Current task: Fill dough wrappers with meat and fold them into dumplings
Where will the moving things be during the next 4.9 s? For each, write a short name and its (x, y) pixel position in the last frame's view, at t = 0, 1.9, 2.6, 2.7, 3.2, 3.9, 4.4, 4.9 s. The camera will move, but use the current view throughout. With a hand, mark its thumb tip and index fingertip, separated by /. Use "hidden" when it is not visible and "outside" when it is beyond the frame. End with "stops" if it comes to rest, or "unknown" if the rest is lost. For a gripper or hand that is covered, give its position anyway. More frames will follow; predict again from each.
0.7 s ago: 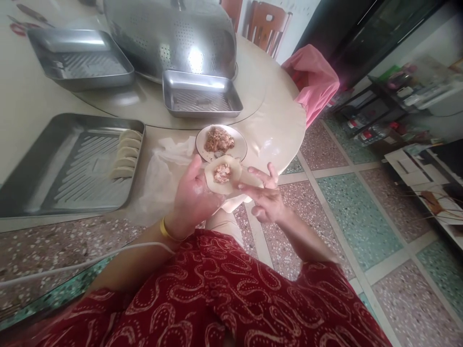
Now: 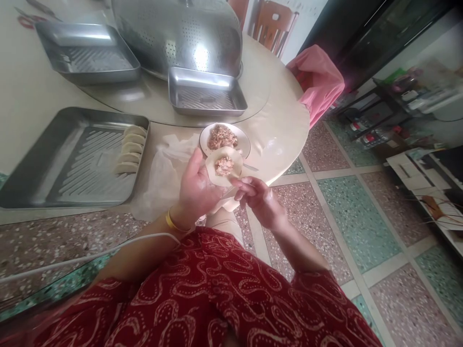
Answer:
meat-filled dumpling wrapper: (224, 167) hidden (229, 169) (226, 166) (226, 166) (237, 166) (245, 165) (245, 170)
right hand: (266, 190)/(242, 181) (245, 175)/(224, 157) (225, 204)/(216, 173) (220, 208)/(215, 176) (215, 220)/(218, 186) (232, 218)/(231, 193) (259, 206)/(246, 200) (253, 206)/(251, 201)

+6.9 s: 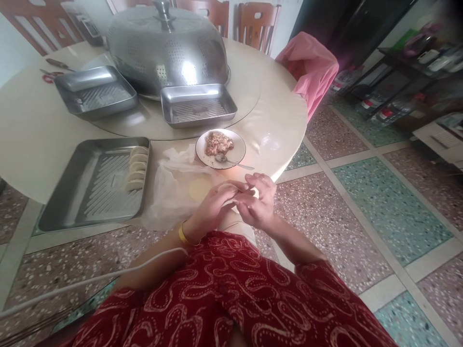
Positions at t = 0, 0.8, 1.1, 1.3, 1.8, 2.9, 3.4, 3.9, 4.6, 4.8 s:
meat-filled dumpling wrapper: (234, 190) (237, 187) (235, 189) (231, 190) (225, 191) (223, 193) (220, 193) (216, 198) stops
left hand: (246, 195)/(248, 195) (234, 189)/(240, 174) unknown
right hand: (237, 199)/(235, 201) (235, 191)/(229, 177) (234, 192)/(226, 187) (236, 191)/(228, 187) (230, 192)/(225, 190) (230, 192)/(224, 189) (224, 192)/(218, 190) (221, 200)/(215, 198) stops

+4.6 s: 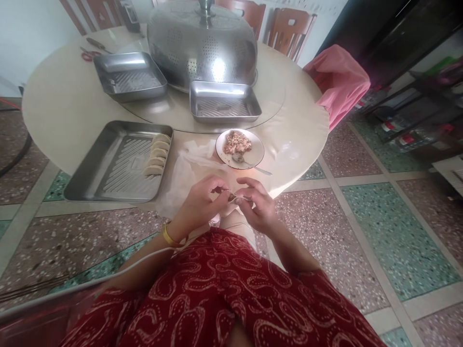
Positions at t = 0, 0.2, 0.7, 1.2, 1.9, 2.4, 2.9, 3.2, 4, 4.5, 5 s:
right hand: (238, 199)/(234, 196) (239, 200)/(235, 196) (239, 199)/(234, 196) (240, 197)/(237, 194) (234, 200)/(231, 195) (234, 197)/(228, 190) (233, 193)/(227, 192) (232, 192)/(227, 191) (233, 192)/(225, 190) (233, 194)/(226, 188) (234, 196)/(225, 185)

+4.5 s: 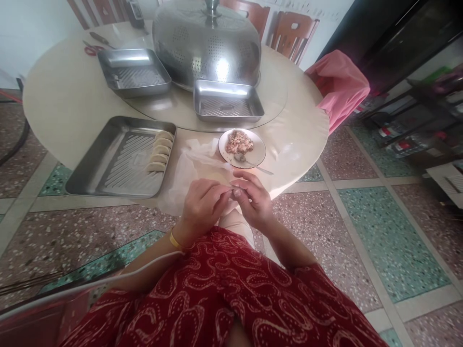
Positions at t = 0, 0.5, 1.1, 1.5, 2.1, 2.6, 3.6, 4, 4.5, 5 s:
meat-filled dumpling wrapper: (233, 192) (234, 189) (236, 186) (236, 186) (238, 187) (238, 189) (246, 190) stops
left hand: (227, 193)/(229, 192) (229, 193)/(231, 190) (228, 182)/(229, 180) (231, 181)/(233, 177) (236, 185)/(235, 180) (241, 189)/(241, 185) (246, 192)/(246, 188) (246, 191)/(245, 188) (244, 188)/(247, 186) (249, 192)/(251, 188)
right hand: (236, 191)/(229, 186) (238, 193)/(229, 182) (247, 184)/(240, 167) (243, 189)/(243, 185) (242, 186)/(242, 184) (245, 190)/(242, 189) (256, 185)/(255, 185) (256, 187)/(250, 188) (262, 190)/(260, 184) (260, 188)/(257, 190)

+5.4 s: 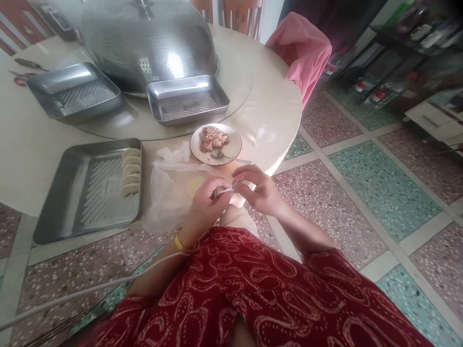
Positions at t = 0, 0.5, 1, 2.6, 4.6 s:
meat-filled dumpling wrapper: (226, 190) (226, 188) (226, 191) (251, 202) (257, 207)
left hand: (229, 193)/(229, 188) (228, 190)/(224, 186) (231, 189)/(227, 186) (253, 201)/(255, 199) (258, 207)/(260, 203)
right hand: (234, 184)/(231, 187) (235, 186)/(226, 187) (236, 192)/(231, 186) (251, 176)/(239, 173) (255, 175)/(238, 175)

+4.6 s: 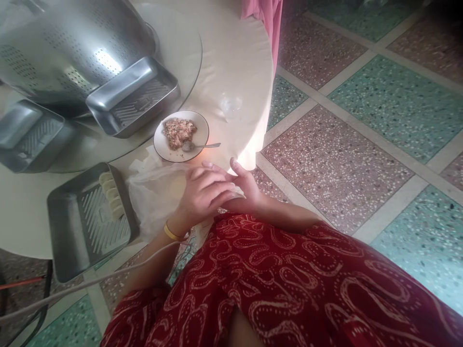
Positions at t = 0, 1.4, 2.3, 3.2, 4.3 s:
left hand: (234, 192)/(236, 188) (240, 198)/(239, 187) (229, 194)/(230, 193) (219, 195)/(218, 197) (226, 198)/(227, 194)
right hand: (229, 157)/(207, 165) (228, 161)/(202, 170) (238, 156)/(212, 161) (240, 153)/(213, 148) (226, 163)/(200, 168)

